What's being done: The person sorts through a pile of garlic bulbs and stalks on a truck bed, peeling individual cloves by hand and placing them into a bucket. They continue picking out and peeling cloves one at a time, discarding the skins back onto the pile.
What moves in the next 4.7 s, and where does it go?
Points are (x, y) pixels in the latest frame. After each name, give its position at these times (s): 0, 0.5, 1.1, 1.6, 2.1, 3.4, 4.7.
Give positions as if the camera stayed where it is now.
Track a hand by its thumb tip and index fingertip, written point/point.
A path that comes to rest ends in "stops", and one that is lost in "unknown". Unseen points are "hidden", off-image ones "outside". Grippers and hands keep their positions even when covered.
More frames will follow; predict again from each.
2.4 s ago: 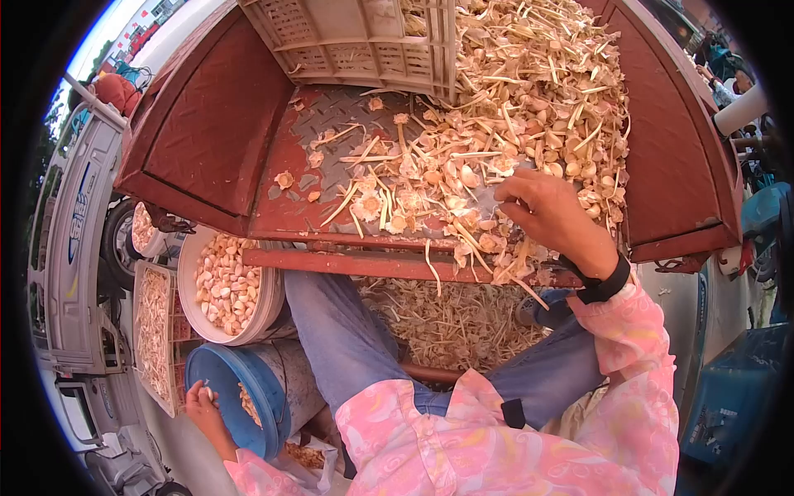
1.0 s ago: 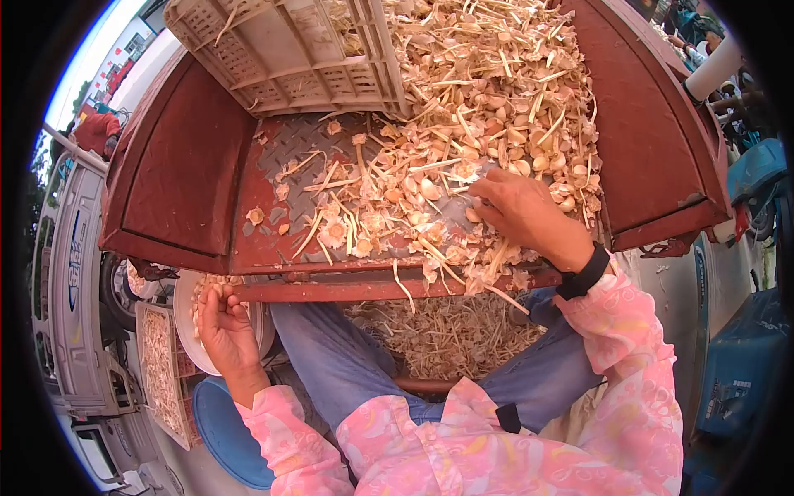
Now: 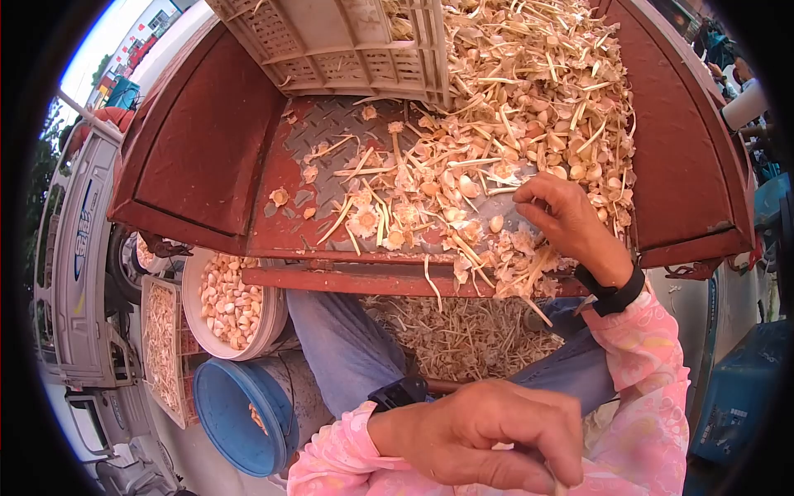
pale garlic clove: (496, 223) (496, 218) (495, 210) (465, 258) hidden (417, 300) hidden
left hand: (542, 483)/(561, 472) outside (189, 302)/(188, 294) (454, 252)/(461, 250) (469, 257)/(473, 258) (404, 271)/(437, 271) (486, 270)/(494, 253)
right hand: (523, 212)/(522, 200) (501, 217)/(500, 207) (503, 212)/(494, 204) (476, 268)/(474, 250) (486, 275)/(485, 257) (568, 182)/(570, 177) (556, 198)/(557, 186)

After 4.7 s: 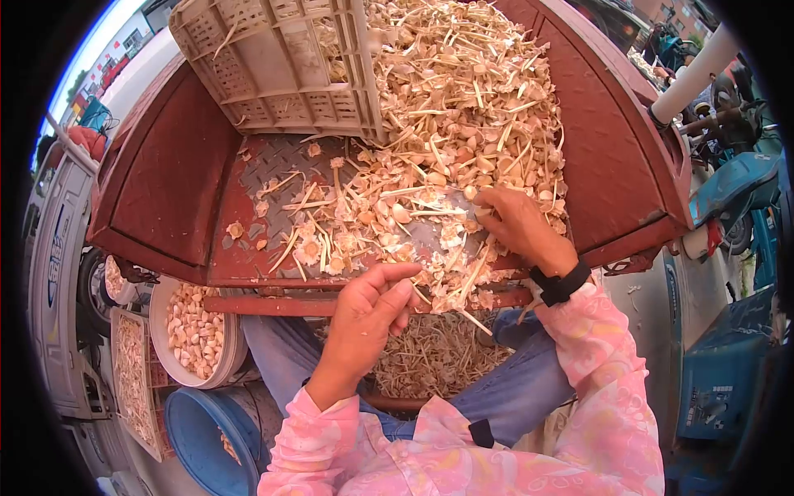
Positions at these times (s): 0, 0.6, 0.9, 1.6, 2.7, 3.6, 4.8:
pale garlic clove: hidden (420, 272) (419, 261) (414, 273) (412, 304) (422, 288) hidden
yellowish garlic clove: hidden hidden hidden (434, 237) (425, 293) (428, 267) hidden
left hand: (407, 282)/(418, 268) (423, 241)/(434, 237) (418, 228)/(437, 233) (422, 237)/(434, 245) (425, 264)/(430, 270) (418, 239)/(440, 236) (415, 246)/(414, 249)
right hand: (484, 215)/(484, 204) (465, 212)/(464, 201) (493, 188)/(489, 182) (452, 243)/(446, 229) (506, 205)/(509, 196) (511, 191)/(509, 178) (440, 255)/(438, 246)

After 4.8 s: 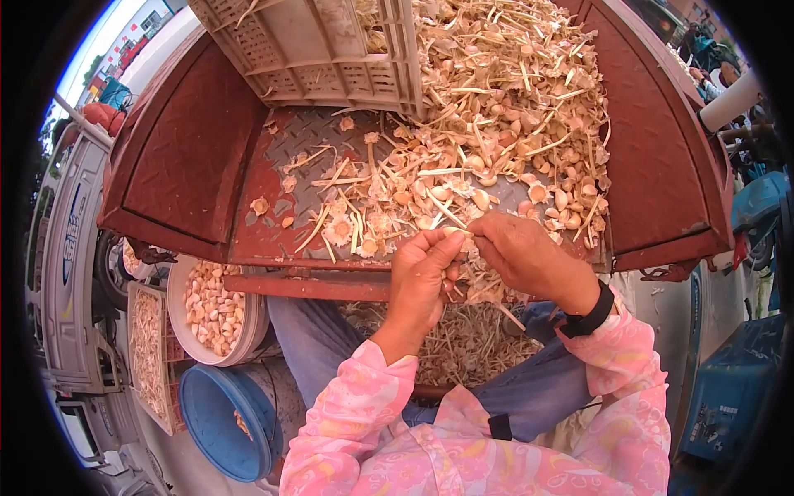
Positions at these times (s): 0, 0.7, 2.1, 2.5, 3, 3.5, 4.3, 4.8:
yellowish garlic clove: hidden (331, 295) hidden (432, 292) (441, 303) (436, 318) (437, 323) hidden
garlic clove with papery skin: hidden hidden (450, 255) (450, 264) (459, 278) (456, 294) (461, 302) (208, 382)
left hand: (457, 234)/(455, 236) (323, 268)/(341, 264) (435, 253)/(448, 255) (434, 257)/(451, 261) (450, 268)/(462, 280) (442, 283)/(460, 302) (445, 288)/(462, 303) (199, 380)/(208, 388)
right hand: (482, 245)/(481, 235) (498, 184)/(493, 176) (465, 265)/(477, 257) (471, 266)/(480, 261) (478, 276)/(489, 270) (479, 290)/(470, 278) (476, 291)/(480, 286) (499, 273)/(501, 269)

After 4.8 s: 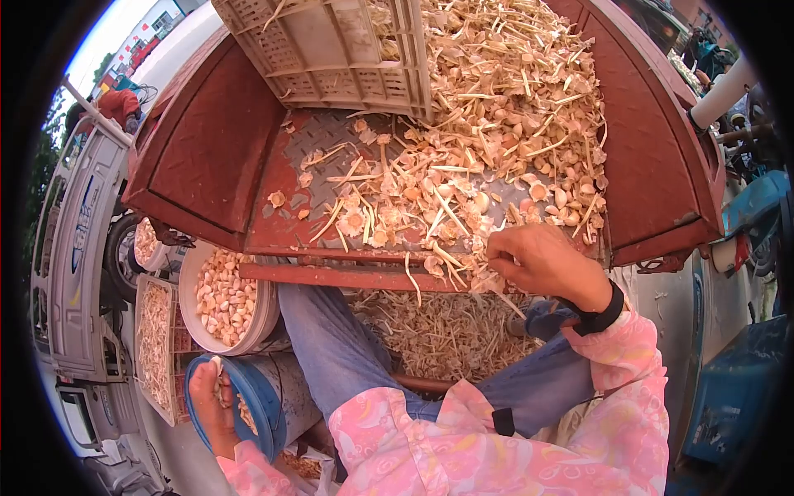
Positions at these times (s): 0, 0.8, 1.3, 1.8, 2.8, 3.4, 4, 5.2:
small white garlic clove: hidden hidden hidden (529, 177) (534, 204) (528, 228) (499, 229) hidden
left hand: (209, 361)/(217, 371) (437, 238)/(434, 216) (479, 212)/(505, 221) (587, 372)/(609, 410) (500, 241)/(513, 257) (505, 266)/(508, 269) (482, 229)/(499, 226) (467, 205)/(493, 205)
right hand: (500, 261)/(502, 258) (517, 208)/(520, 202) (559, 210)/(561, 201) (538, 198)/(537, 189) (543, 206)/(539, 195) (535, 230)/(529, 219) (535, 184)/(529, 170) (495, 238)/(492, 223)

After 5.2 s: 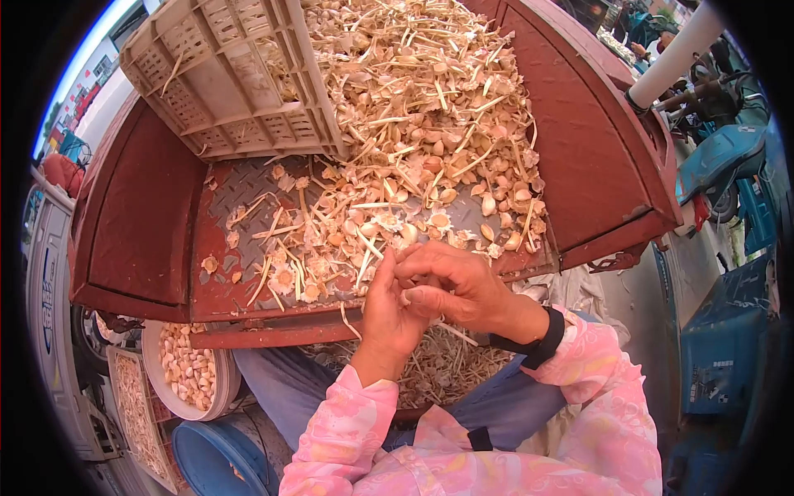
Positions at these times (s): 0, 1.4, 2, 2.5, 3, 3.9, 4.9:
plump garlic clove: hidden (468, 209) (468, 209) (463, 208) (450, 226) (419, 270) hidden
left hand: (389, 246)/(418, 240) (434, 256)/(433, 244) (412, 244)/(429, 234) (137, 340)/(142, 328) (397, 270)/(418, 258) (410, 267)/(425, 255) (404, 235)/(416, 227)
right hand: (419, 283)/(414, 267) (488, 211)/(484, 200) (436, 263)/(429, 241) (463, 213)/(468, 197) (414, 286)/(417, 274) (468, 195)/(468, 189) (443, 237)/(447, 225)

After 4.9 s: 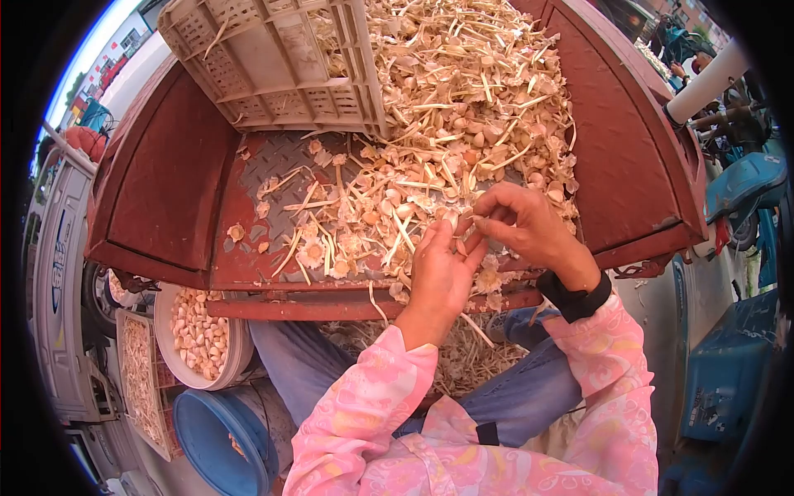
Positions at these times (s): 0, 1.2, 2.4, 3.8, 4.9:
cream garlic clove: hidden hidden (425, 247) (406, 280) (474, 265)
left hand: (442, 220)/(454, 214) (412, 246)/(436, 250) (415, 261)/(417, 235) (393, 273)/(405, 264) (457, 250)/(479, 254)
right hand: (481, 225)/(486, 214) (460, 194)/(460, 190) (434, 260)/(426, 240) (478, 258)/(489, 255) (498, 272)/(499, 257)

